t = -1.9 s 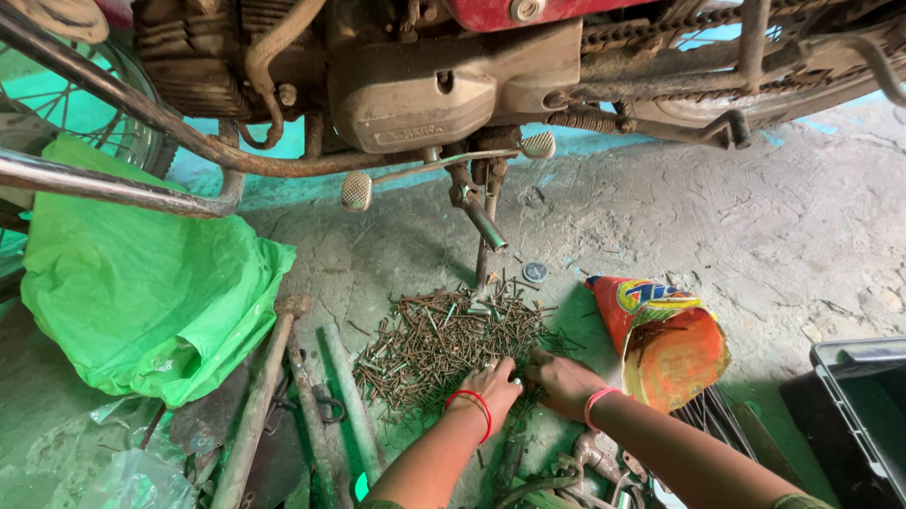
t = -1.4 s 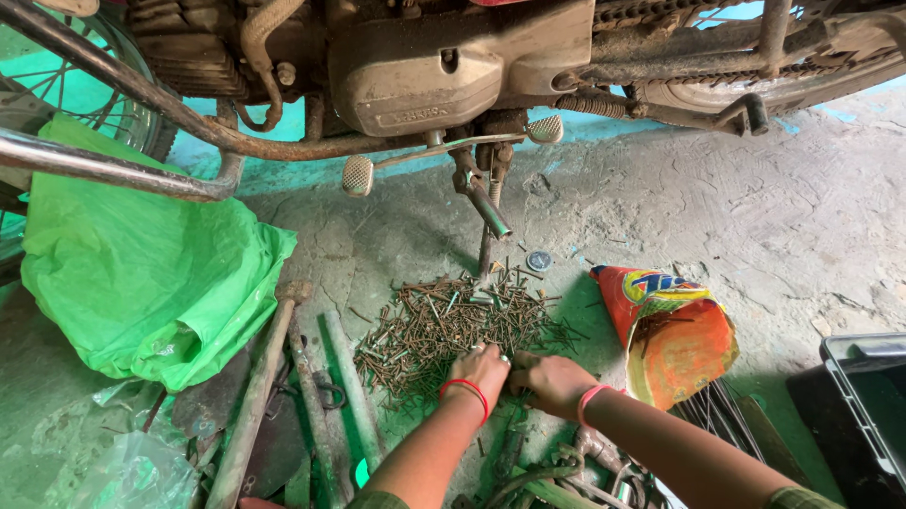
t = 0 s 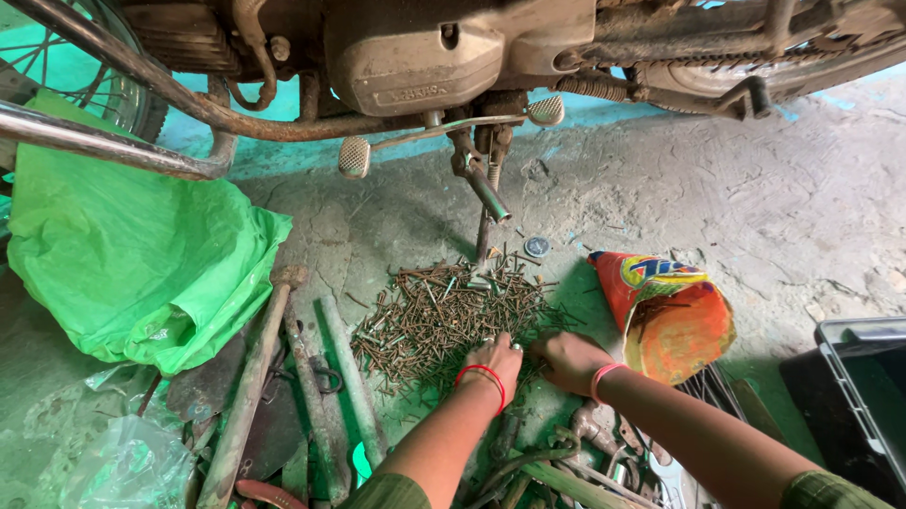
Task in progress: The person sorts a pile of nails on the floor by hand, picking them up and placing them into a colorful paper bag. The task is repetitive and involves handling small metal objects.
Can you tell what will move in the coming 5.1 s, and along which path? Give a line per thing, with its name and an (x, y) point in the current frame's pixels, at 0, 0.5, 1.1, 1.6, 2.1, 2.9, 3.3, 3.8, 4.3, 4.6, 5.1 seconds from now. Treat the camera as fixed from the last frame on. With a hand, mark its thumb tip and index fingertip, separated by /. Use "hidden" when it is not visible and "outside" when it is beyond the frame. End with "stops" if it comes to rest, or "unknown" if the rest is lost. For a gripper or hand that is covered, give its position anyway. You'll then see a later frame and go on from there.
handful of rusty nails: (535, 355) (537, 352) (524, 364) (504, 362) (544, 328) (541, 339) (539, 342) (553, 335) (545, 345) (541, 348) (556, 337)
left hand: (500, 382)/(509, 362) (496, 380)/(503, 362) (484, 356)/(483, 356) (489, 371)/(496, 362) (498, 373)/(491, 368) (519, 361)/(506, 360) (512, 382)/(509, 376) (504, 371)/(496, 369) (511, 379)/(504, 371) (506, 377)/(504, 370) (502, 344)/(500, 352)
right hand: (547, 371)/(534, 358) (542, 369)/(538, 361) (529, 383)/(525, 378) (517, 382)/(512, 380) (532, 330)/(529, 332) (539, 353)/(542, 342) (545, 352)/(542, 349) (552, 324)/(546, 322) (548, 358)/(546, 349) (548, 361)/(542, 351) (546, 328)/(545, 332)

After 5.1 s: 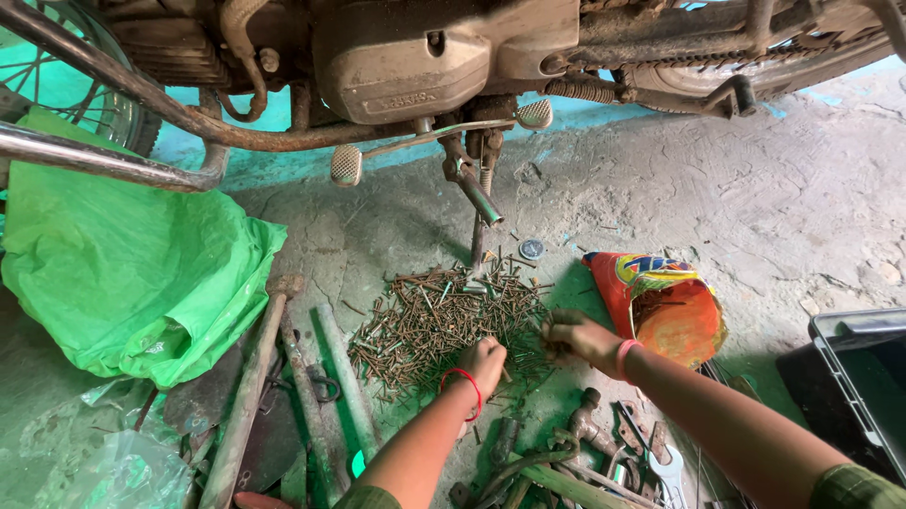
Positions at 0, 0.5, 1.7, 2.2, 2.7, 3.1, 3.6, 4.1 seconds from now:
handful of rusty nails: (553, 339) (546, 341) (542, 331) (542, 324) (519, 322) (527, 326) stops
small bunch of nails: hidden hidden (491, 358) (478, 349) (472, 339) (473, 332) (429, 311) (423, 308)
left hand: (500, 348)/(499, 356) (510, 387)/(503, 379) (493, 334)/(496, 351) (494, 358)/(481, 352) (491, 359)/(484, 354) (488, 329)/(484, 338) (424, 289)/(431, 307) (434, 303)/(424, 309)
right hand: (543, 331)/(542, 335) (530, 350)/(543, 354) (534, 322)/(535, 324) (534, 335)/(535, 330) (507, 330)/(521, 325) (518, 311)/(514, 321) (513, 315)/(518, 308) (512, 319)/(515, 324)

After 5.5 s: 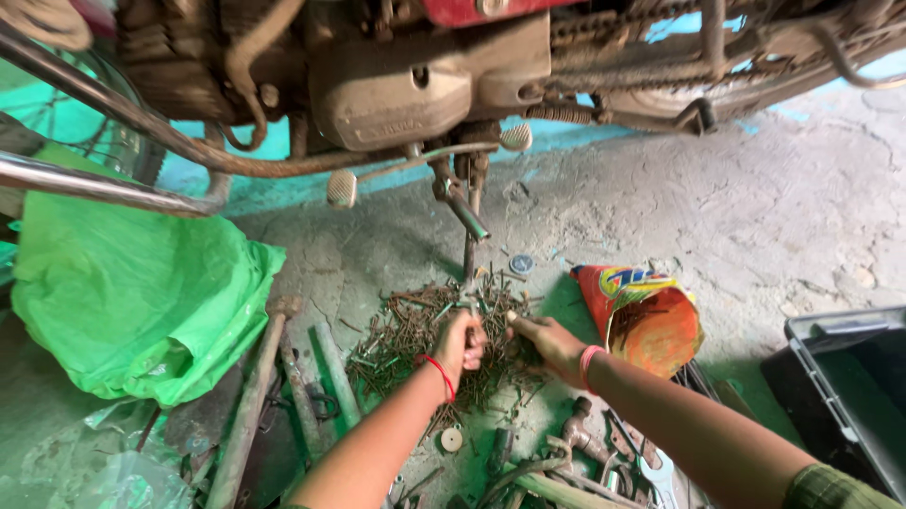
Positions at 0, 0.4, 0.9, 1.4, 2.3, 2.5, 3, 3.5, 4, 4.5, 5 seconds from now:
colorful orange paper bag: (640, 317) (640, 317) (640, 317) (640, 317) (645, 298) (637, 299) (635, 298) (641, 299) (637, 318) stops
handful of rusty nails: (525, 346) (541, 347) (597, 338) (616, 333) (637, 344) (638, 338) (641, 321) hidden hidden hidden hidden
small bunch of nails: (471, 328) (486, 321) (544, 302) (622, 326) hidden hidden hidden hidden hidden hidden hidden
left hand: (475, 318)/(475, 328) (481, 313)/(490, 320) (537, 265)/(546, 294) (622, 293)/(632, 309) (643, 300)/(635, 311) (641, 321)/(622, 322) (630, 320)/(608, 313) (619, 319)/(603, 321) (516, 359)/(504, 352) (438, 362)/(429, 353) (409, 330)/(405, 320)
right hand: (510, 315)/(508, 337) (527, 335)/(524, 335) (596, 304)/(587, 306) (622, 309)/(607, 318) (652, 312)/(625, 321) (657, 308)/(631, 305) (658, 300)/(643, 291) (650, 300)/(632, 315) (555, 365)/(558, 379) (526, 358)/(531, 368) (450, 332)/(451, 329)

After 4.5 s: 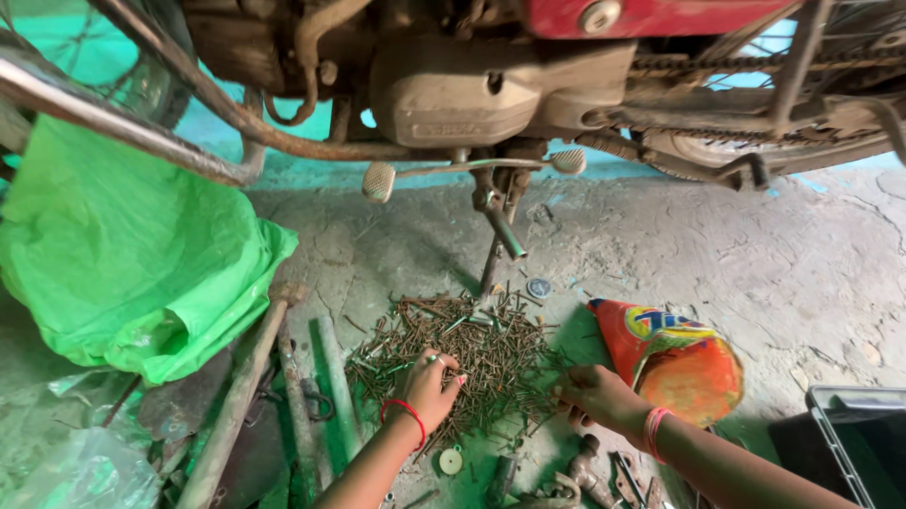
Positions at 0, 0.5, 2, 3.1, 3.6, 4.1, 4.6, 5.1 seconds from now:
handful of long nails and screws: hidden hidden (442, 367) (464, 340) (476, 390) (447, 385) (455, 387) (467, 389)
left hand: (460, 379)/(451, 369) (431, 341)/(427, 330) (426, 366)/(424, 358) (368, 374)/(366, 357) (367, 366)/(364, 353) (374, 367)/(368, 357) (379, 357)/(370, 361) (445, 357)/(442, 361)
right hand: (556, 390)/(559, 401) (474, 350)/(474, 347) (433, 368)/(434, 358) (450, 342)/(454, 336) (481, 358)/(478, 363) (447, 355)/(439, 355) (459, 358)/(446, 357) (471, 357)/(453, 365)

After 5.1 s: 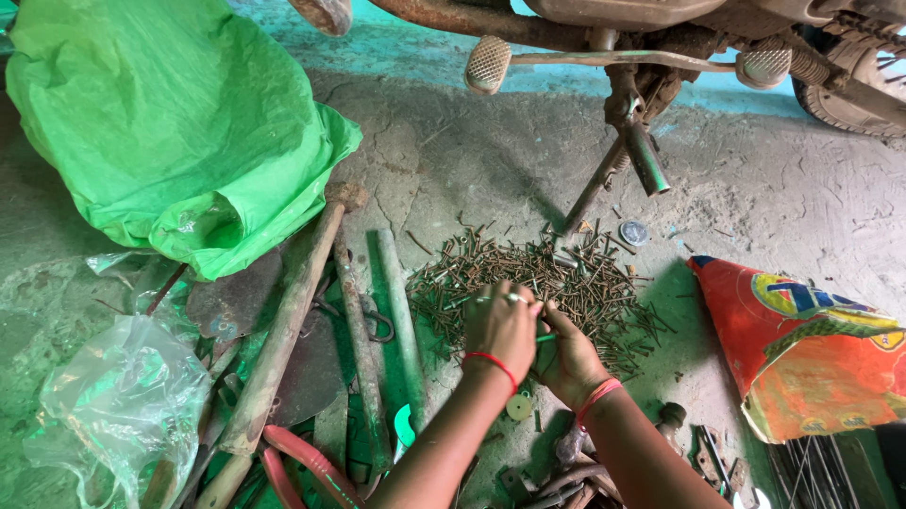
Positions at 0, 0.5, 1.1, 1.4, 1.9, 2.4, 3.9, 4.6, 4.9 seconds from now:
handful of long nails and screws: (541, 339) (531, 337) (530, 336) (540, 337) (539, 330) (536, 334) (544, 338) (550, 320) (583, 311)
left hand: (530, 302)/(523, 306) (466, 306)/(462, 294) (503, 296)/(487, 296) (554, 320)/(534, 304) (540, 347)/(523, 335) (526, 362)/(511, 355) (524, 314)/(526, 318) (520, 302)/(535, 329) (523, 363)/(506, 359)
right hand: (551, 305)/(527, 310) (551, 303)/(521, 298) (556, 302)/(523, 297) (557, 307)/(529, 308) (561, 304)/(527, 300) (563, 304)/(528, 296) (564, 311)/(542, 296) (570, 289)/(543, 284) (563, 305)/(569, 308)

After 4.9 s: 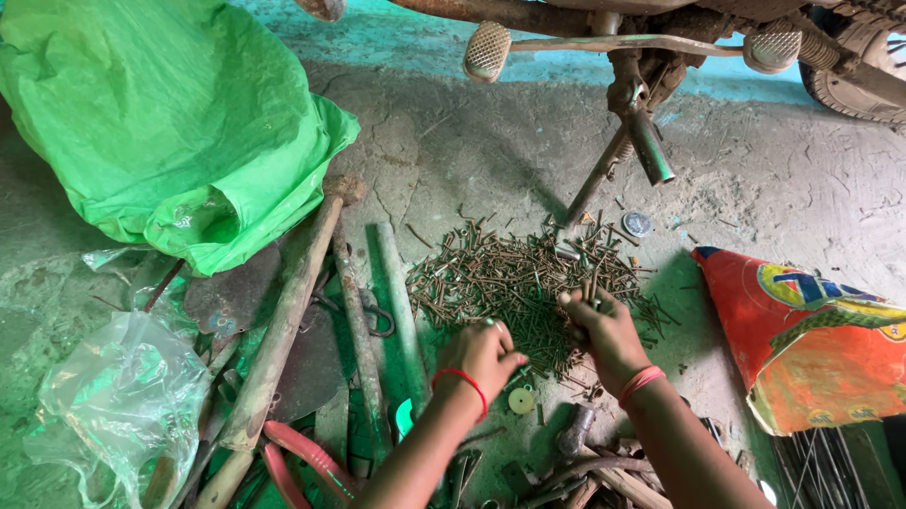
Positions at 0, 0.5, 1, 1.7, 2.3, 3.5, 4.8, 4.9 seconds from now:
handful of long nails and screws: (586, 304) (564, 302) (563, 298) (587, 296) (562, 288) (544, 302) (570, 305) (575, 316)
left hand: (525, 357)/(508, 353) (527, 369)/(518, 365) (471, 300)/(475, 305) (513, 310)/(517, 300) (465, 274)/(470, 275) (514, 312)/(511, 305) (496, 281)/(488, 287) (487, 274)/(485, 281)
right hand: (565, 298)/(572, 301) (538, 304)/(560, 307) (547, 306)/(563, 304) (582, 286)/(582, 277) (539, 300)/(554, 288) (540, 318)/(537, 299) (555, 322)/(567, 313) (555, 337)/(575, 330)

